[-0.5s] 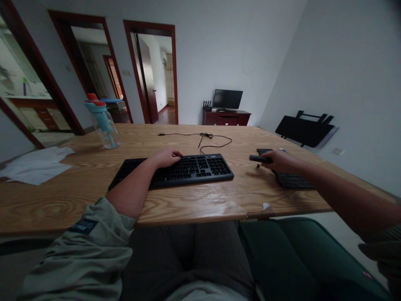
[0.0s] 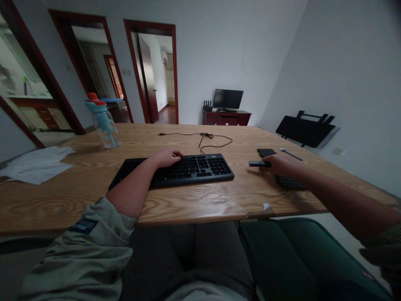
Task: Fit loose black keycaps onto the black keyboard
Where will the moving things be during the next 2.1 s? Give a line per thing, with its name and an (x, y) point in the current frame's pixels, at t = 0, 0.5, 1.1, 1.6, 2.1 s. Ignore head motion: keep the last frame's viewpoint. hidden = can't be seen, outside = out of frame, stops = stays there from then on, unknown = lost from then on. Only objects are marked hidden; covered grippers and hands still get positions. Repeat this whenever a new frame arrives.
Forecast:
small black cleaning brush tool: (259, 164) (260, 163) (264, 159) (265, 156) (266, 154)

